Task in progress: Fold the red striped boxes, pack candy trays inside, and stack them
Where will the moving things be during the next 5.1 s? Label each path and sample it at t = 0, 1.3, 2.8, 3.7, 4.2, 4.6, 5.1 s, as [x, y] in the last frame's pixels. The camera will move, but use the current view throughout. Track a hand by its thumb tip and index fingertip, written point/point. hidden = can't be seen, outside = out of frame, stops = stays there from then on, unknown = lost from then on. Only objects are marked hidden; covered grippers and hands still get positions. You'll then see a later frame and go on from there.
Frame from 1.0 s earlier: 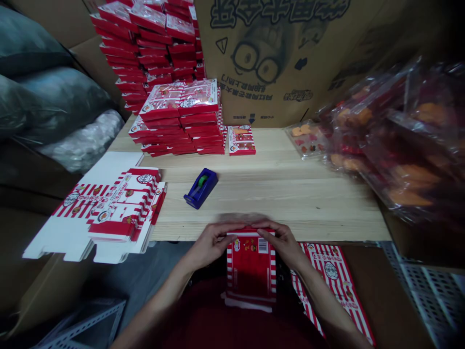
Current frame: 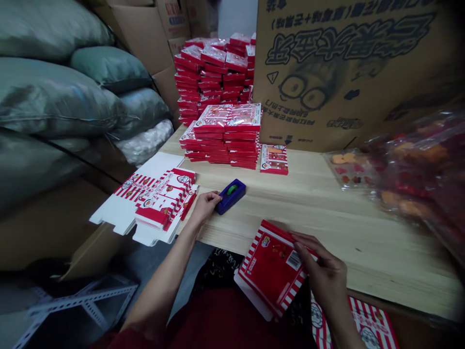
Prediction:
red striped box: [271, 269] [276, 223] [265, 227] [281, 226] [268, 239] [265, 227] [269, 228]
clear wrapped candy tray: hidden hidden hidden [336, 215] [295, 220] [198, 218] [214, 240]
left hand: [224, 197]/[222, 201] [275, 215]/[253, 191] [256, 212]/[255, 207] [287, 213]/[287, 198] [276, 217]/[275, 214] [190, 228]/[187, 224] [208, 248]/[209, 243]
right hand: [296, 245]/[291, 240] [288, 231]/[283, 220] [342, 230]/[345, 222] [382, 240]/[382, 226] [344, 226]/[346, 200] [272, 252]/[252, 209] [268, 249]/[255, 208]

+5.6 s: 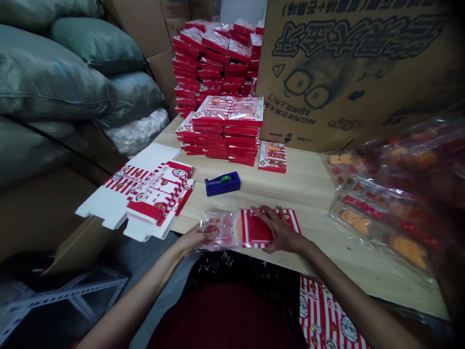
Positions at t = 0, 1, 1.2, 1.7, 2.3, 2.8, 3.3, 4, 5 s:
red striped box: [269, 228] [259, 232] [257, 231] [270, 220] [310, 227] [293, 227] [287, 227] [285, 228] [266, 282]
clear wrapped candy tray: [214, 232] [221, 222] [228, 217] [260, 196] [306, 229] [284, 229] [280, 230] [279, 222] hidden
right hand: [264, 248]/[253, 208] [250, 251]/[247, 211] [246, 248]/[246, 211] [253, 234]/[285, 202] [314, 237]/[315, 214] [312, 223]/[310, 231] [302, 225]/[306, 234] [315, 226]/[297, 217] [289, 255]/[280, 253]

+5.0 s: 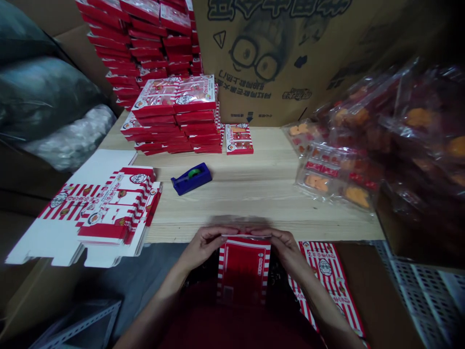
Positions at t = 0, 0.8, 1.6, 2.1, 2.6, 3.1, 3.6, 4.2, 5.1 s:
red striped box: [244, 270] [246, 277] [243, 268] [244, 271] [242, 263] [247, 218] [232, 212] stops
left hand: [228, 239]/[237, 233] [241, 236]/[245, 231] [238, 229]/[246, 231] [235, 245]/[246, 233] [215, 218]/[218, 203] [185, 187]/[179, 188] [181, 181]/[176, 187] [180, 196]/[182, 198] [231, 203]/[223, 183]
right hand: [264, 234]/[256, 235] [256, 236]/[251, 235] [253, 231]/[244, 226] [260, 245]/[249, 234] [253, 234]/[247, 228] [272, 204]/[268, 193] [256, 201]/[250, 192] [249, 204]/[241, 197] [246, 213]/[233, 204]

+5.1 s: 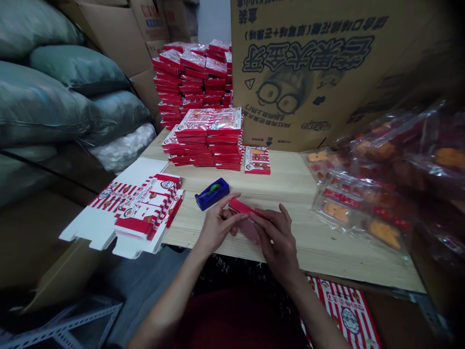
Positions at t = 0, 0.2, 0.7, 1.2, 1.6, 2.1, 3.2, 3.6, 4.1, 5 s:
red striped box: [247, 219] [244, 226] [250, 238] [262, 231] [265, 157] [256, 156] stops
red striped box: [149, 206] [149, 206] [149, 206] [149, 206] [148, 202] [153, 201] [246, 254] [260, 244] [264, 246] [242, 271]
left hand: [247, 214]/[241, 196] [237, 225]/[238, 214] [228, 266]/[239, 259] [195, 236]/[194, 220] [159, 221]/[150, 210] [158, 219]/[150, 211] [229, 224]/[230, 208] [234, 229]/[231, 211] [258, 257]/[259, 242] [228, 237]/[225, 223]
right hand: [260, 226]/[249, 215] [262, 239]/[254, 226] [277, 265]/[273, 251] [285, 255]/[285, 244] [278, 164]/[277, 165] [263, 158]/[265, 157] [251, 247]/[245, 238] [274, 234]/[267, 230] [268, 241]/[263, 236] [262, 266]/[255, 250]

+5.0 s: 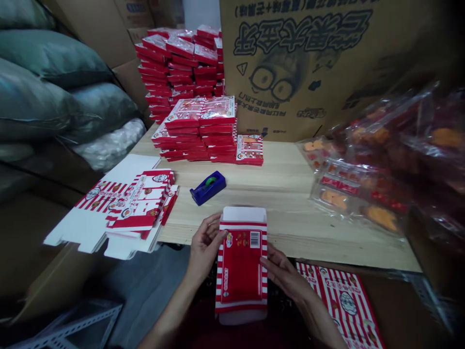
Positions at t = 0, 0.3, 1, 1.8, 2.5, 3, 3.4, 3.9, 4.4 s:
red striped box: [243, 265] [240, 284] [248, 285] [254, 293] [254, 296] [254, 289] [255, 293] [252, 286] [243, 292]
left hand: [226, 231]/[222, 217] [222, 240]/[222, 236] [234, 239]/[234, 242] [243, 250]/[248, 244] [243, 247]/[250, 246] [248, 251]/[252, 246] [251, 247]/[251, 237] [240, 239]/[243, 221] [236, 247]/[233, 229]
right hand: [262, 258]/[255, 242] [260, 268]/[253, 247] [271, 242]/[267, 237] [274, 253]/[270, 249] [270, 254]/[263, 245] [269, 256]/[261, 243] [277, 244]/[265, 233] [275, 262]/[278, 236] [271, 256]/[268, 253]

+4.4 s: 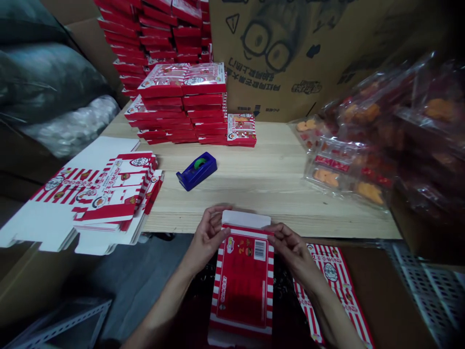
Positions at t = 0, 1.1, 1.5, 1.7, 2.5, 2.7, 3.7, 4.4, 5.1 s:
red striped box: [243, 277] [241, 275] [242, 281] [242, 283] [246, 280] [246, 279] [247, 285] [247, 284] [248, 297]
left hand: [232, 230]/[227, 211] [223, 216]/[231, 209] [226, 229]/[230, 223] [224, 233]/[229, 232] [239, 229]/[246, 222] [242, 225]/[245, 223] [239, 230]/[242, 237] [239, 228]/[246, 235] [234, 258]/[246, 243]
right hand: [269, 236]/[265, 233] [260, 223]/[253, 211] [259, 229]/[255, 221] [264, 236]/[260, 233] [257, 229]/[249, 220] [255, 228]/[248, 220] [260, 233]/[250, 227] [262, 233]/[253, 232] [269, 254]/[256, 243]

